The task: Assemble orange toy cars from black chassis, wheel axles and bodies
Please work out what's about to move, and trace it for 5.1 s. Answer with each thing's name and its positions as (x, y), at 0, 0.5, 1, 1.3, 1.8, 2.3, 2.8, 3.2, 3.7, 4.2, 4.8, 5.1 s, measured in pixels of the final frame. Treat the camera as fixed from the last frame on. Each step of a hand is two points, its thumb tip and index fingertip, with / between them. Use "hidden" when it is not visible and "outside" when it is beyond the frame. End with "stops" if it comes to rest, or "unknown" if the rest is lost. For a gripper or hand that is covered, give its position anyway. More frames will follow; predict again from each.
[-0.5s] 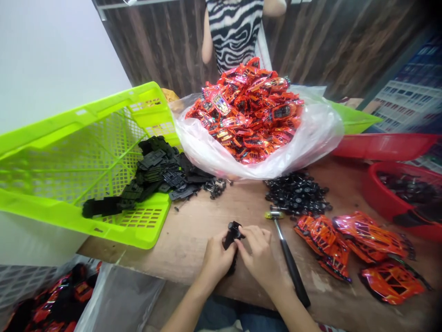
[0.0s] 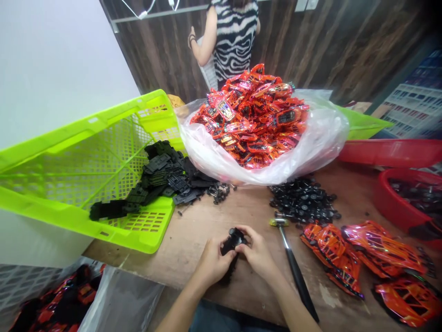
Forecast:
black car chassis: (229, 255) (209, 254) (211, 245) (213, 236) (215, 236) (212, 233) (207, 233) (224, 238) (243, 245) hidden hidden hidden
orange car body: hidden hidden hidden hidden hidden hidden (259, 233) (259, 244) (250, 246) (253, 264) (248, 252) (249, 255)
wheel axle with motor: (236, 236) (213, 231) (203, 228) (201, 230) (202, 229) (202, 225) (200, 222) (217, 225) hidden hidden hidden hidden
thin wheel axle: hidden hidden hidden (240, 217) (227, 239) (223, 240) (214, 243) (231, 249) hidden hidden hidden hidden
left hand: (236, 250)/(240, 240) (214, 242)/(216, 238) (208, 237)/(206, 233) (215, 234)/(206, 230) (216, 234)/(209, 228) (213, 232)/(205, 226) (209, 230)/(198, 217) (224, 236)/(215, 222) (243, 246)/(242, 229) (259, 266)/(253, 244) (247, 246)/(246, 240) (247, 246)/(243, 245)
right hand: (240, 247)/(235, 228) (215, 240)/(210, 221) (233, 192)/(227, 189) (238, 225)/(238, 226) (225, 247)/(225, 239) (256, 156)/(252, 150) (262, 209)/(258, 213) (255, 252)/(262, 240) (244, 253)/(253, 236) (254, 250)/(251, 239) (255, 244)/(250, 246) (262, 258)/(255, 249)

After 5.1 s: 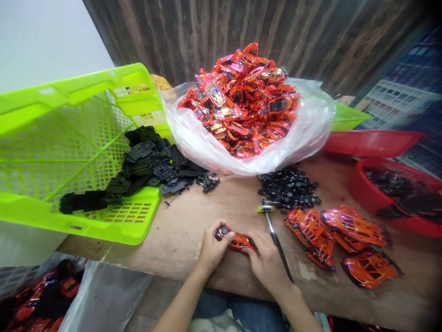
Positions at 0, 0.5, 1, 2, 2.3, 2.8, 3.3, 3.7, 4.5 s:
orange car body: (236, 241) (240, 231) (239, 232) (237, 243) (235, 247) (235, 232) (244, 227) (250, 239) hidden
small hammer with black handle: (277, 243) (277, 243) (277, 243) (280, 270) (277, 246) stops
left hand: (234, 232)/(230, 232) (234, 241)/(231, 226) (241, 237)/(237, 234) (231, 225)/(230, 220) (233, 227)/(229, 223) (241, 233)/(230, 216) (244, 240)/(245, 212) (240, 244)/(252, 232) (166, 177)/(169, 169)
right hand: (248, 243)/(242, 235) (252, 228)/(245, 227) (245, 232)/(244, 236) (285, 300)/(274, 303) (267, 258)/(270, 244) (244, 241)/(241, 231) (256, 242)/(258, 223) (257, 242)/(251, 229) (336, 294)/(330, 289)

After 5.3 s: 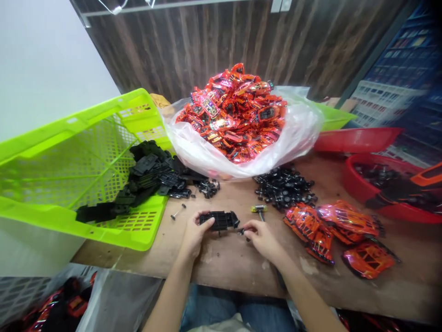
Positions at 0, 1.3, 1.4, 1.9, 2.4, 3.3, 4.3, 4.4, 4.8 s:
black car chassis: (219, 220) (224, 251) (225, 233) (213, 235) (225, 240) (227, 238) (205, 217) stops
wheel axle with motor: (243, 231) (247, 218) (248, 219) (247, 218) (239, 219) (233, 221) (194, 214) stops
left hand: (217, 219)/(209, 213) (217, 235)/(220, 237) (216, 231)/(219, 227) (212, 224)/(211, 221) (231, 235)/(227, 217) (236, 233)/(233, 228) (205, 211)/(195, 212) stops
right hand: (250, 227)/(244, 228) (249, 214)/(255, 232) (252, 202)/(256, 213) (247, 223)/(250, 221) (235, 225)/(237, 218) (239, 229)/(231, 217) (219, 206)/(218, 207) (222, 217)/(221, 218) (227, 212)/(227, 212)

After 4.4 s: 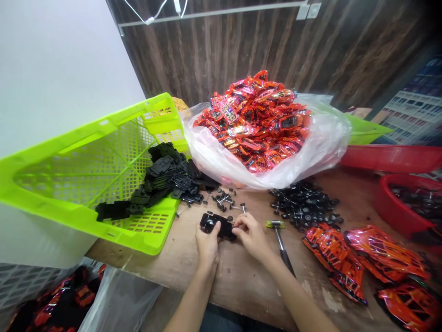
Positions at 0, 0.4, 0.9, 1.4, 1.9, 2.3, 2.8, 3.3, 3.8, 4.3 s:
black car chassis: (219, 227) (218, 227) (232, 236) (219, 234) (226, 234) (238, 240) (257, 247) hidden hidden hidden
orange car body: hidden hidden hidden (268, 200) (252, 237) (265, 246) (263, 247) (267, 266) (248, 250) (250, 254)
wheel axle with motor: (208, 222) (206, 223) (222, 225) (211, 222) (218, 222) (232, 226) hidden hidden hidden hidden
thin wheel axle: (231, 228) (228, 229) (239, 244) (225, 243) (232, 245) (243, 251) hidden hidden hidden hidden
left hand: (219, 220)/(209, 220) (218, 220)/(207, 220) (231, 228)/(223, 223) (220, 225)/(212, 220) (229, 227)/(218, 219) (238, 238)/(231, 222) (260, 251)/(258, 234) (272, 263)/(265, 243) (250, 246)/(246, 238) (249, 246)/(248, 247)
right hand: (236, 228)/(235, 230) (242, 224)/(241, 224) (268, 158)/(269, 154) (275, 200)/(266, 183) (252, 249)/(256, 233) (264, 255)/(273, 239) (257, 257)/(264, 236) (269, 247)/(262, 238) (254, 252)/(248, 245) (266, 262)/(258, 254)

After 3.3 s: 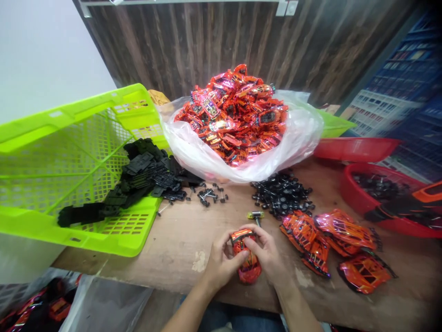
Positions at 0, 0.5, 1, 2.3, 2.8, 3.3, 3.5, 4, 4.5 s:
orange car body: (246, 255) (228, 241) (231, 247) hidden hidden (262, 245) (255, 248) (285, 258) (280, 245)
small hammer with black handle: (258, 224) (258, 224) (258, 224) (269, 251) (281, 271) (253, 252) stops
left hand: (249, 252)/(244, 234) (231, 239)/(228, 231) (230, 239)/(229, 240) (230, 230)/(226, 225) (227, 229)/(224, 223) (236, 239)/(248, 225) (233, 243)/(248, 232) (167, 193)/(168, 178) (164, 191)/(161, 182)
right hand: (246, 238)/(241, 230) (234, 243)/(229, 238) (246, 252)/(239, 245) (264, 249)/(270, 252) (284, 300)/(274, 309) (249, 237)/(246, 223) (248, 240)/(245, 228) (292, 282)/(285, 271) (264, 203)/(263, 201)

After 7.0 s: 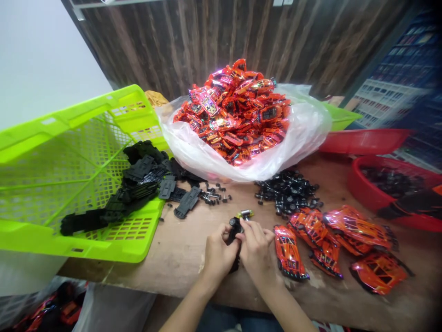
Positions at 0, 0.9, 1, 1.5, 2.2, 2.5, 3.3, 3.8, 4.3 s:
black car chassis: (234, 244) (206, 238) (206, 233) (206, 222) (220, 226) (214, 226) (204, 234) (233, 240) hidden
orange car body: hidden hidden hidden hidden hidden (236, 145) (241, 240) (241, 242) (243, 251)
wheel axle with motor: (235, 226) (199, 224) (198, 221) (195, 220) (208, 219) (203, 218) (197, 223) hidden hidden
thin wheel axle: hidden (221, 199) (217, 202) (219, 223) (228, 231) (221, 231) (208, 246) hidden hidden
left hand: (240, 238)/(238, 234) (209, 225)/(199, 220) (208, 224)/(198, 220) (208, 218)/(198, 215) (218, 218)/(212, 216) (211, 218)/(204, 216) (207, 227)/(195, 217) (236, 245)/(230, 226) (249, 250)/(241, 233)
right hand: (244, 233)/(239, 221) (225, 201)/(223, 198) (219, 202)/(223, 200) (219, 233)/(221, 234) (236, 148)/(234, 142) (241, 135)/(240, 144) (243, 252)/(247, 240) (237, 254)/(245, 236) (248, 251)/(247, 232)

